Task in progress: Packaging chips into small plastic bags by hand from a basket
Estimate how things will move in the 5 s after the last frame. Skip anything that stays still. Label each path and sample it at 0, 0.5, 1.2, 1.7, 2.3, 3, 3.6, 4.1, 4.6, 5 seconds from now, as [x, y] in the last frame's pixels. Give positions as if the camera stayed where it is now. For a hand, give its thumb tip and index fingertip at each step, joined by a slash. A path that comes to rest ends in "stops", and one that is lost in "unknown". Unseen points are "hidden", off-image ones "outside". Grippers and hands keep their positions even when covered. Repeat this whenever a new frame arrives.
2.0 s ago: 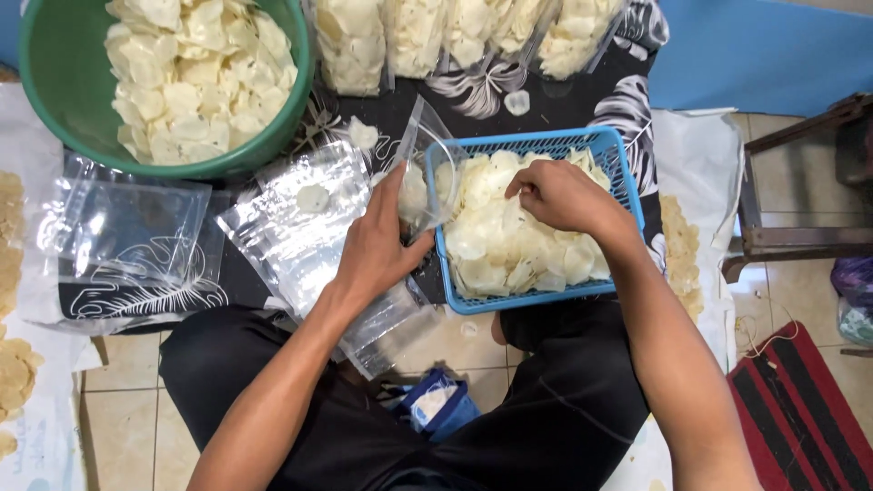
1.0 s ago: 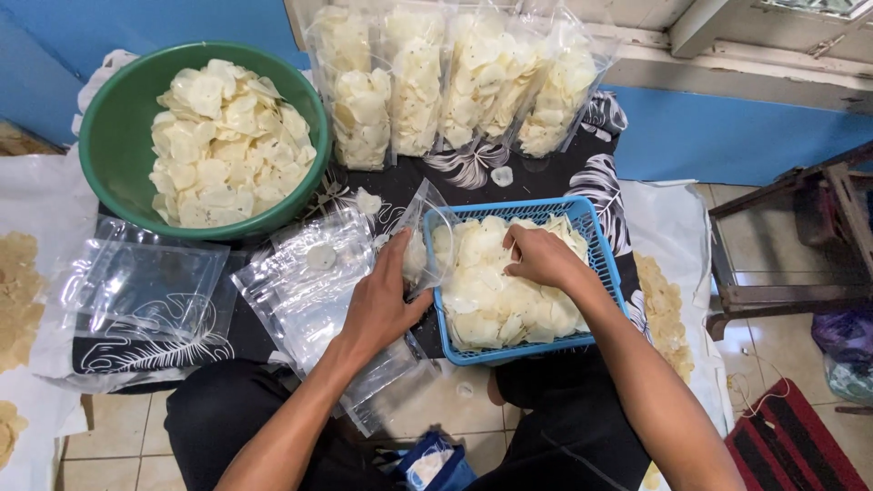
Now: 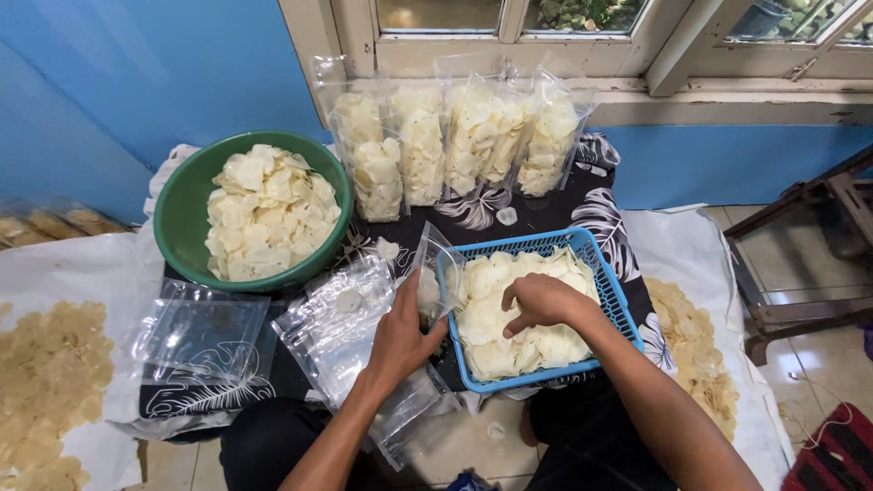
pale round chip: hidden hidden hidden [519, 252] [492, 268] hidden hidden hidden hidden hidden
pale round chip: hidden hidden hidden hidden hidden hidden hidden [509, 239] [479, 252] hidden
left hand: [441, 320]/[420, 270] [437, 310]/[419, 271] [421, 324]/[418, 268] [439, 326]/[430, 275] stops
right hand: [508, 334]/[510, 313] [499, 323]/[505, 304] [511, 289]/[514, 293] [507, 250]/[507, 238] [478, 267]/[481, 253] [523, 281]/[512, 262] [516, 294]/[514, 295] [510, 251]/[511, 247] [488, 253]/[483, 250] [507, 259]/[501, 249]

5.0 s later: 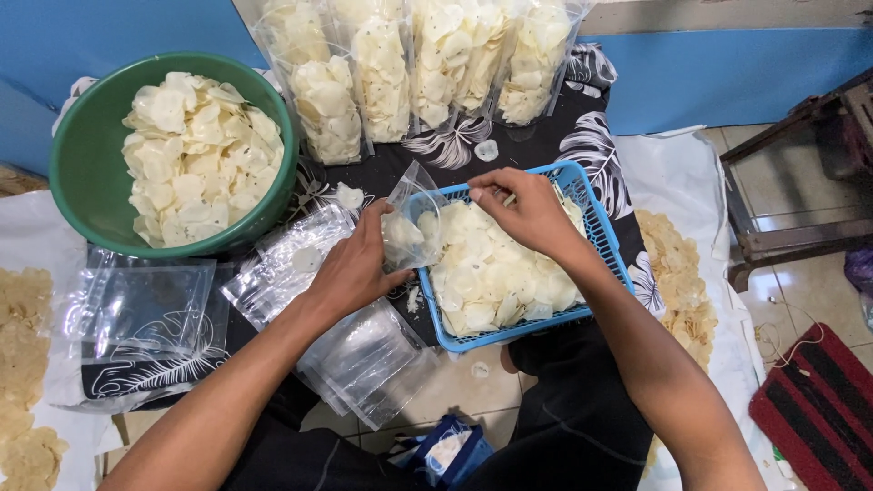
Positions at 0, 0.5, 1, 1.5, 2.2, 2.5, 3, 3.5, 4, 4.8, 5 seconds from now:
clear plastic bag partly filled with chips: [411, 225] [410, 225] [409, 225] [409, 226] [412, 227] [410, 227] [405, 227] [404, 229] [405, 229] [400, 236] [391, 233]
left hand: [404, 272]/[389, 214] [403, 273]/[389, 207] [403, 273]/[390, 203] [401, 274]/[390, 202] [400, 276]/[390, 204] [401, 276]/[391, 204] [395, 276]/[386, 202] [396, 277]/[388, 204] [395, 278]/[388, 205] [396, 290]/[382, 214] [387, 282]/[367, 223]
right hand: [480, 196]/[474, 184] [477, 231]/[478, 228] [475, 227]/[460, 200] [469, 235]/[471, 221] [440, 206]/[430, 194] [453, 208]/[437, 161] [487, 227]/[481, 203] [485, 230]/[476, 217] [463, 280]/[466, 273] [441, 206]/[429, 195] [451, 215]/[446, 207]

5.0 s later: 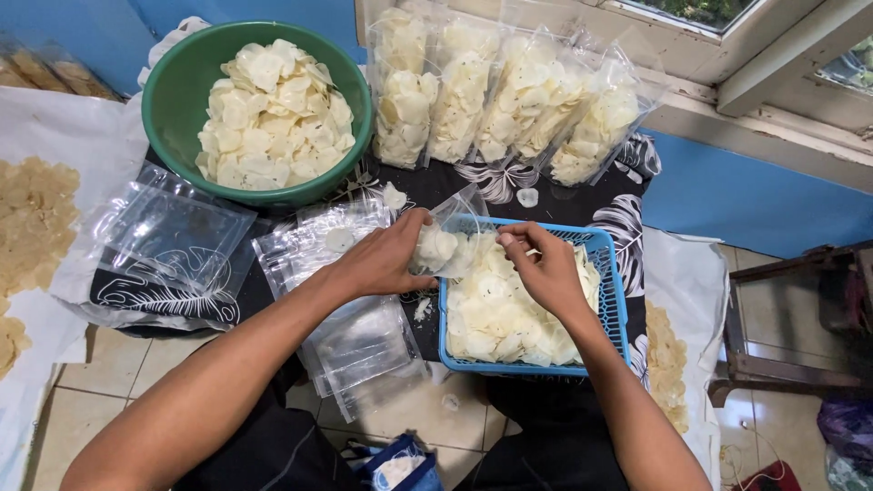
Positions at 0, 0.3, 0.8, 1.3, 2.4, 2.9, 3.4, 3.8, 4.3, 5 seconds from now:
pale round chip: hidden hidden hidden hidden hidden [529, 203] [482, 240] hidden hidden hidden
left hand: [428, 281]/[427, 223] [421, 279]/[423, 227] [421, 274]/[434, 212] [434, 273]/[444, 209] stops
right hand: [507, 240]/[502, 232] [493, 252]/[486, 236] [505, 230]/[507, 223] [511, 258]/[508, 251] [495, 248]/[494, 251] [543, 203]/[541, 210] [497, 230]/[492, 220] [463, 229]/[486, 182] [484, 204]/[497, 192] [511, 282]/[519, 258]

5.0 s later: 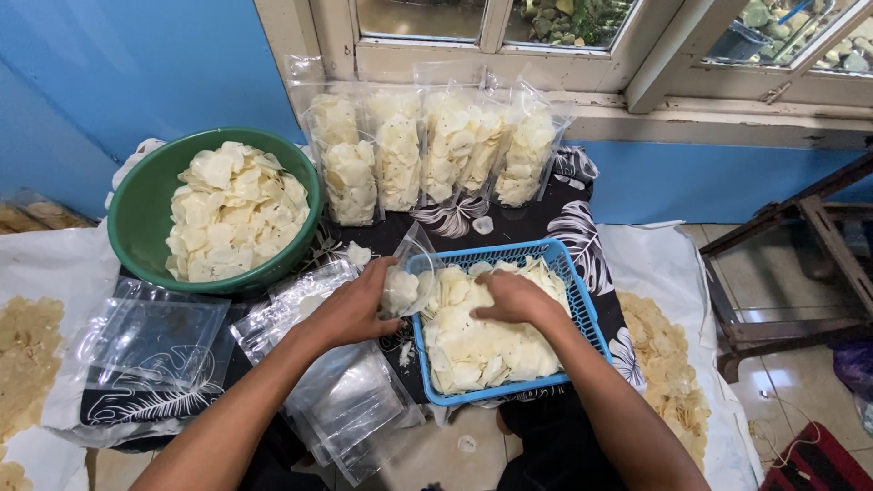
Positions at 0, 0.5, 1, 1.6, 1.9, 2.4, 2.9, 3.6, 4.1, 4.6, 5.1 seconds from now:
small bunch of pale chips: hidden hidden hidden [477, 271] [475, 237] [446, 256] [429, 277] hidden hidden hidden hidden
right hand: [477, 312]/[480, 287] [479, 289]/[476, 272] [488, 281]/[482, 260] [487, 270]/[486, 264] [495, 235]/[500, 229] [462, 262]/[465, 255] [446, 263]/[444, 229] [519, 289]/[528, 269] [492, 299]/[492, 290] [484, 297]/[474, 290] [462, 311]/[469, 292]

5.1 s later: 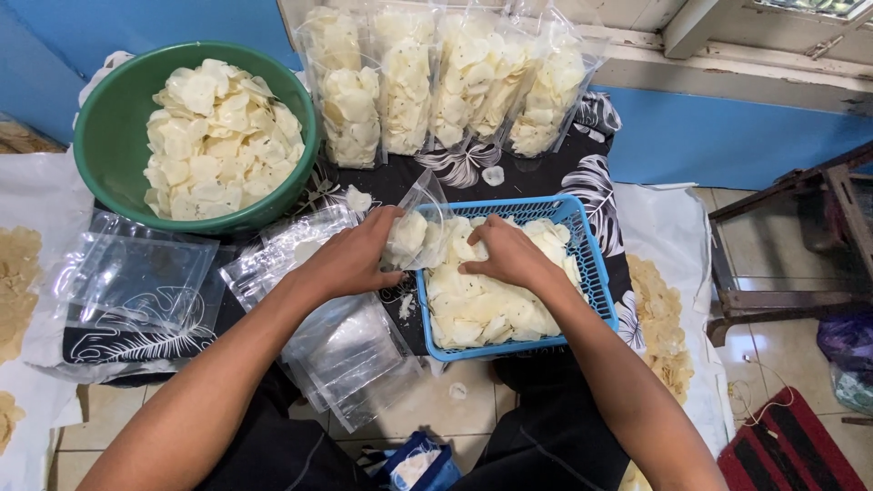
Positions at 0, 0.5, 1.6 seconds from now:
pale round chip: hidden [466, 202] [443, 223]
right hand: [465, 266]/[473, 247] [478, 210]/[485, 212] [457, 228]/[450, 184]

